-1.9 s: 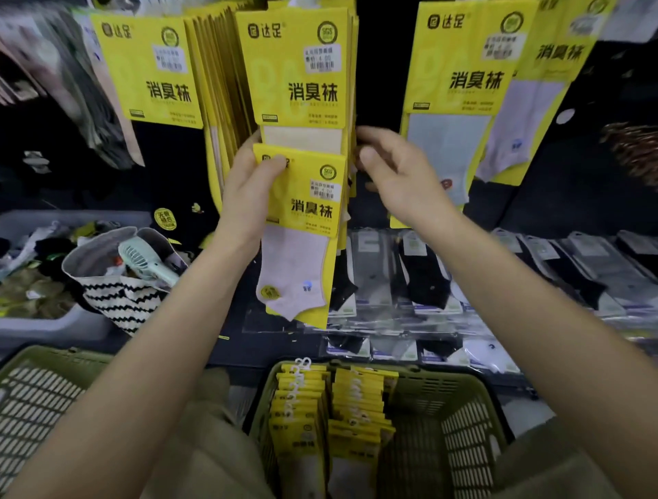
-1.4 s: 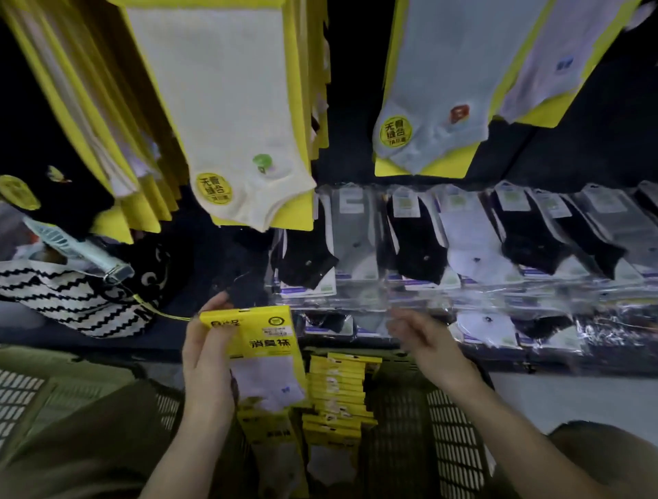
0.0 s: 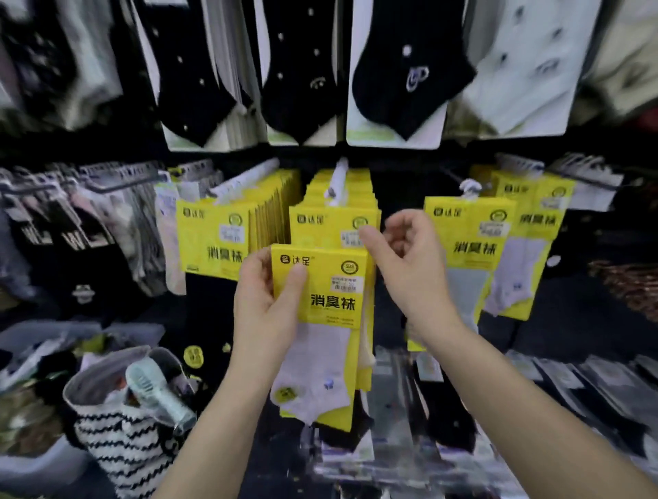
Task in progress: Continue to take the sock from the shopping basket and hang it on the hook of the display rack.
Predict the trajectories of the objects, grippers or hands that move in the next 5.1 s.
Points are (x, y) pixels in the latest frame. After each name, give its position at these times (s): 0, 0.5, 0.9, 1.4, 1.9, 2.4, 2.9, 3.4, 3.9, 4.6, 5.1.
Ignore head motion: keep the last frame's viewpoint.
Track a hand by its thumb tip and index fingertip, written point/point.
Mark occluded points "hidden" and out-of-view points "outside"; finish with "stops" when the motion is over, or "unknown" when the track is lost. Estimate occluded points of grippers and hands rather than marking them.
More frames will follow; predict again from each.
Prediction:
lavender sock pack with blue emblem: (317, 334) (326, 325) (331, 336) (354, 339) (341, 338) (316, 328) (306, 310) (308, 311) (308, 311) (318, 315) (316, 343)
cream sock pack with green emblem: (334, 228) (330, 219) (338, 243) (463, 291) (474, 306) (469, 268) stops
left hand: (298, 262)/(291, 249) (306, 246)/(300, 226) (314, 273)/(308, 254) (332, 282)/(331, 262) (319, 282)/(315, 270) (289, 263)/(293, 250) (299, 242)/(303, 216) (307, 243)/(313, 218) (301, 252)/(305, 232) (321, 246)/(317, 228) (298, 272)/(304, 267)
right hand: (359, 226)/(378, 222) (371, 210)/(355, 199) (374, 242)/(370, 229) (533, 204)/(521, 210) (516, 201)/(514, 208) (464, 226)/(461, 218) (372, 248)/(355, 223) (378, 248)/(366, 210) (375, 228)/(354, 211) (341, 185)/(342, 195) (349, 203)/(354, 213)

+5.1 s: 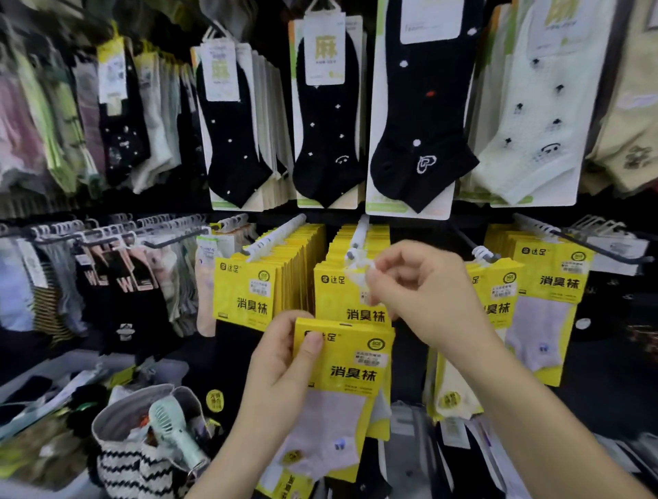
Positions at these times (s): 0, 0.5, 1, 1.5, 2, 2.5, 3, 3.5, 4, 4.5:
lavender sock pack with blue emblem: (331, 399) (326, 435) (348, 456) (373, 424) (358, 376) (359, 384) (355, 345) (375, 348) stops
white sock pack with butterfly: (283, 481) (283, 481) (283, 481) (283, 481) (283, 481) (283, 481) (283, 481) (283, 481) (257, 464) (258, 464)
left hand: (315, 331)/(321, 326) (315, 357)/(321, 353) (339, 365)/(343, 360) (353, 316)/(359, 308) (330, 278)/(322, 274) (339, 272)/(328, 255) (335, 311)/(328, 283) (283, 498)/outside outside/(292, 483) (296, 491)/(290, 498)
right hand: (363, 271)/(367, 282) (366, 327)/(377, 350) (368, 339)/(378, 356) (385, 322)/(388, 322) (361, 270)/(361, 277) (375, 268)/(376, 270) (365, 284)/(384, 276) outside outside outside

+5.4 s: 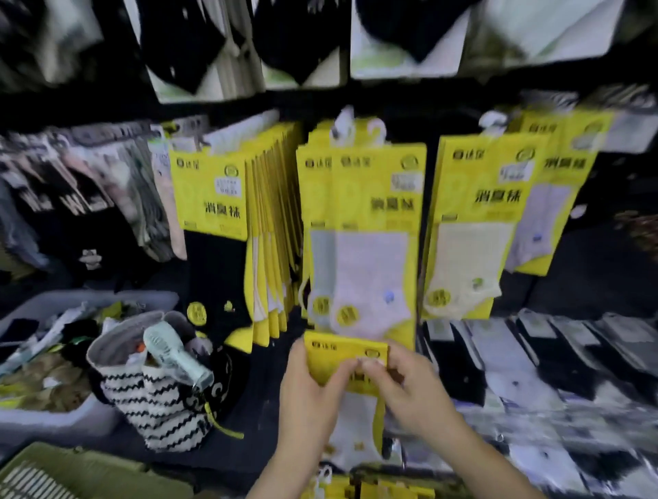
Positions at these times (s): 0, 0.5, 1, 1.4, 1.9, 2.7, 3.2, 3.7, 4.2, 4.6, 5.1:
white sock pack with butterfly: (347, 396) (336, 359) (335, 258) (335, 238) (330, 250) (354, 269) (353, 280) (360, 293) (347, 303) (345, 251) (350, 252)
left hand: (353, 361)/(330, 345) (323, 331)/(313, 322) (311, 218)/(310, 218) (319, 183)/(314, 153) (312, 187)/(310, 161) (343, 201)/(346, 195) (344, 207)/(346, 202) (348, 213)/(350, 212) (339, 206)/(338, 207) (314, 171)/(305, 159) (320, 212)/(312, 189)
right hand: (362, 359)/(365, 370) (421, 294)/(422, 314) (376, 162)/(382, 135) (371, 138)/(367, 147) (362, 110)/(360, 124) (387, 153)/(391, 171) (381, 158)/(386, 177) (369, 163)/(376, 183) (360, 165)/(365, 177) (344, 114)/(342, 123) (351, 205)/(368, 157)

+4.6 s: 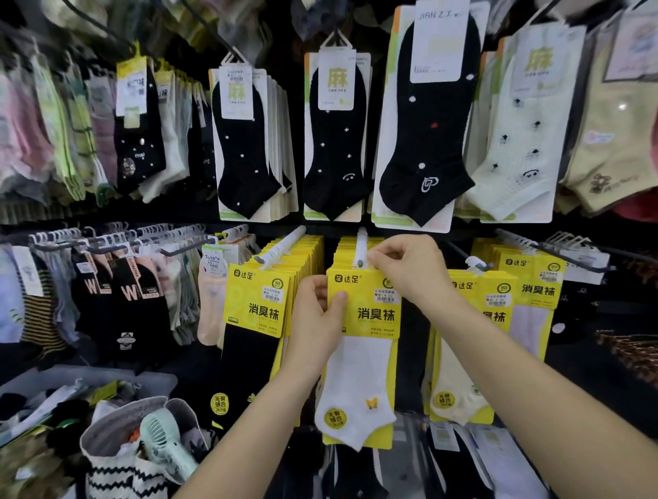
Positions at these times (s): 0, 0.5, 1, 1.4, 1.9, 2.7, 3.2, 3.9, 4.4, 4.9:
lavender sock pack with blue emblem: hidden outside outside outside outside outside (405, 450) (361, 369) (361, 353) (350, 340)
white sock pack with butterfly: (360, 355) (362, 354) (356, 336) (356, 336) (356, 336) (356, 336) (356, 336) hidden hidden hidden
left hand: (340, 288)/(334, 279) (342, 319)/(335, 299) (343, 473)/(316, 442) outside outside outside (379, 369)/(376, 357) (350, 305)/(321, 278) (349, 293)/(349, 276) (337, 407)/(312, 374)
right hand: (367, 251)/(366, 258) (369, 318)/(383, 280) outside/(434, 477) outside outside outside (404, 349)/(406, 348) (368, 278)/(365, 272) (370, 303)/(388, 270) (385, 418)/(393, 373)

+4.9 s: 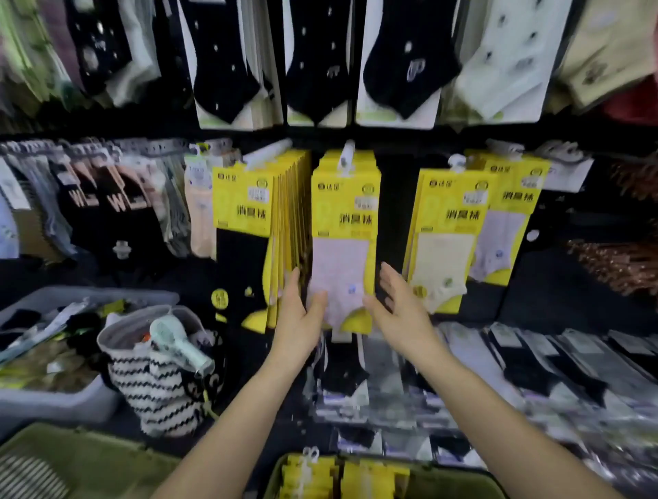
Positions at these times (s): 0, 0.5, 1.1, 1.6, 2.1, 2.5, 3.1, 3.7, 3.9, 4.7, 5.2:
bunch of yellow sock packs: outside outside outside outside (394, 418) (406, 325) (408, 299) (428, 289) (408, 295) stops
pale pink sock pack: hidden outside outside outside (439, 446) (493, 286) (467, 262) (470, 185) hidden hidden hidden
lavender sock pack with blue emblem: hidden hidden hidden hidden hidden (413, 332) (412, 303) (443, 302) (472, 285) (467, 184) (467, 184)
grey sock pack with red emblem: hidden hidden hidden hidden hidden hidden hidden hidden (410, 301) (407, 295) (460, 295)
left hand: (321, 298)/(299, 274) outside outside outside/(381, 484) (408, 387)/(387, 358) (397, 268)/(378, 253) (407, 246)/(386, 225) (424, 231)/(405, 218) (402, 225)/(394, 217) (401, 221)/(394, 215) (427, 235)/(411, 220)
right hand: (364, 305)/(373, 270) outside outside outside/(427, 481) (435, 372)/(444, 358) (506, 207)/(508, 206) (459, 192)/(467, 189) (450, 210)/(465, 205) (490, 190)/(500, 185) (438, 206)/(459, 203) (467, 209)/(484, 205)

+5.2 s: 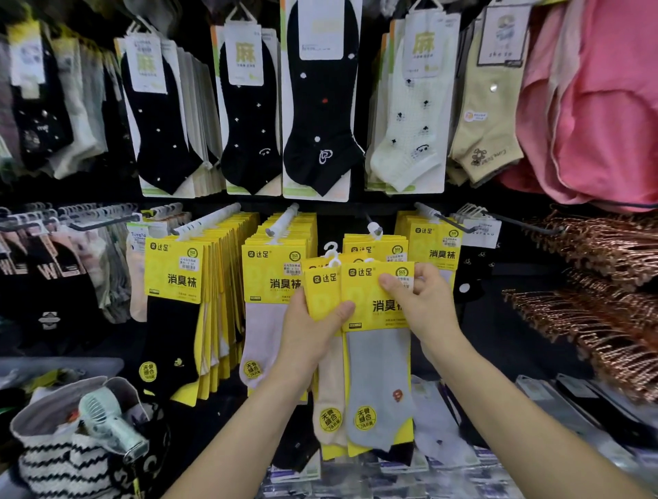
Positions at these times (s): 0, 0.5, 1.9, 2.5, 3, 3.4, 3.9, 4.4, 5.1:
bunch of yellow sock packs: (327, 355) (335, 361) (322, 355) (299, 373) (321, 345) (333, 284) (299, 343) (308, 356) (388, 337)
cream sock pack with green emblem: (329, 376) (333, 377) (379, 325) (379, 328) (382, 344) hidden hidden hidden hidden
cream sock pack with green emblem: hidden hidden (321, 375) (301, 378) (330, 368) (371, 345) (363, 323) (377, 307) hidden
left hand: (346, 298)/(331, 284) (359, 308)/(344, 289) (306, 286)/(317, 296) (275, 298)/(288, 297) (322, 285)/(328, 282) (332, 278)/(341, 279) (279, 285)/(291, 286) (301, 293)/(313, 293) (370, 264)/(380, 273)
right hand: (380, 272)/(395, 269) (387, 257)/(391, 264) (400, 235)/(402, 237) (388, 233)/(379, 227) (355, 259)/(363, 263) (385, 239)/(380, 243) (379, 223)/(376, 227) (386, 213)/(386, 221) (385, 227)/(386, 228)

